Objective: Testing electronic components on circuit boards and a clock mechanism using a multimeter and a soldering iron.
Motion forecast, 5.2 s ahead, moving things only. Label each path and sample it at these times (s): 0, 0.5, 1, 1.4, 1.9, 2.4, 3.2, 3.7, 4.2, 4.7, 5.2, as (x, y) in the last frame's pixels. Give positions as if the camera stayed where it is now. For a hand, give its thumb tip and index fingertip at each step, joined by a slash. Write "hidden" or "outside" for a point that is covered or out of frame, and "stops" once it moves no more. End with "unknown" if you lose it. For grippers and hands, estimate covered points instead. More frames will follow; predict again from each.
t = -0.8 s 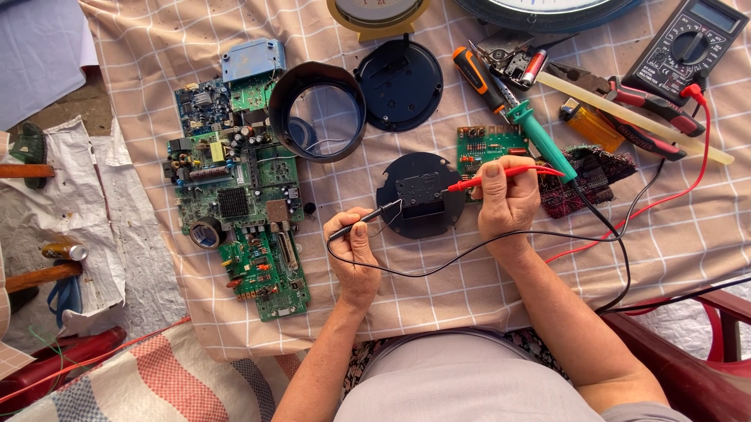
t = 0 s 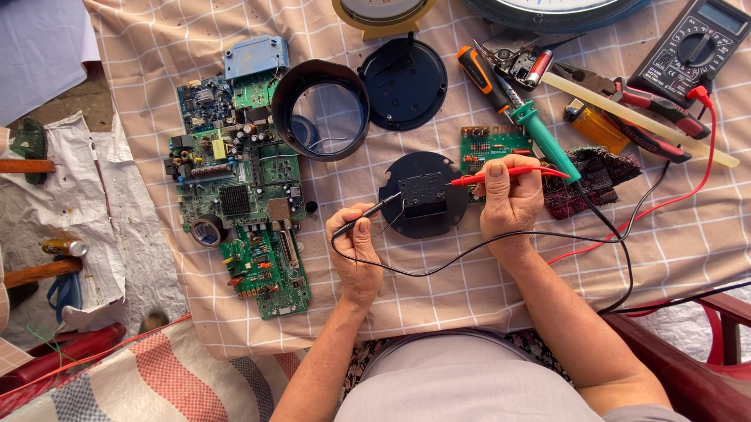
red multimeter probe: (481, 177) (480, 177) (481, 177) (480, 178) (479, 184) (478, 182) (478, 182) (476, 182) (477, 182) (459, 189) (449, 212)
black multimeter probe: (361, 217) (361, 215) (362, 215) (361, 215) (358, 224) (360, 222) (360, 222) (359, 222) (359, 221) (356, 224) (352, 231)

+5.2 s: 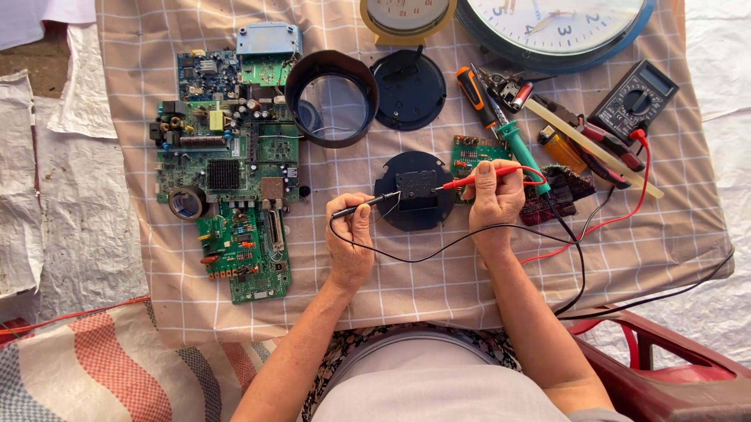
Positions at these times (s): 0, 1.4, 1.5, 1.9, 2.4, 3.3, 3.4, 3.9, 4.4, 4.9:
red multimeter probe: (471, 179) (465, 280) (476, 281) outside (642, 217) (638, 210) stops
black multimeter probe: (357, 207) (427, 272) (475, 272) (724, 275) (652, 193) (670, 199) stops
pale yellow glue stick: (594, 148) (594, 148) (594, 148) (594, 148) (594, 148) (594, 148) (594, 148) (596, 150) (708, 123) (562, 160)
left hand: (360, 204)/(357, 203) (425, 280)/(461, 243) (450, 293)/(481, 258) (441, 314)/(457, 274) (423, 319)/(434, 279) (422, 315)/(429, 278) (421, 314)/(431, 276) (424, 319)/(430, 282) (380, 314)/(383, 286) (395, 305)/(397, 283)
right hand: (487, 161)/(483, 170) (436, 294)/(439, 284) (440, 297)/(459, 303) outside (663, 198)/(644, 205) (622, 132)/(628, 131) (629, 135)/(629, 130) (583, 154)/(593, 139) (666, 160)/(680, 160) (555, 182)/(564, 166)

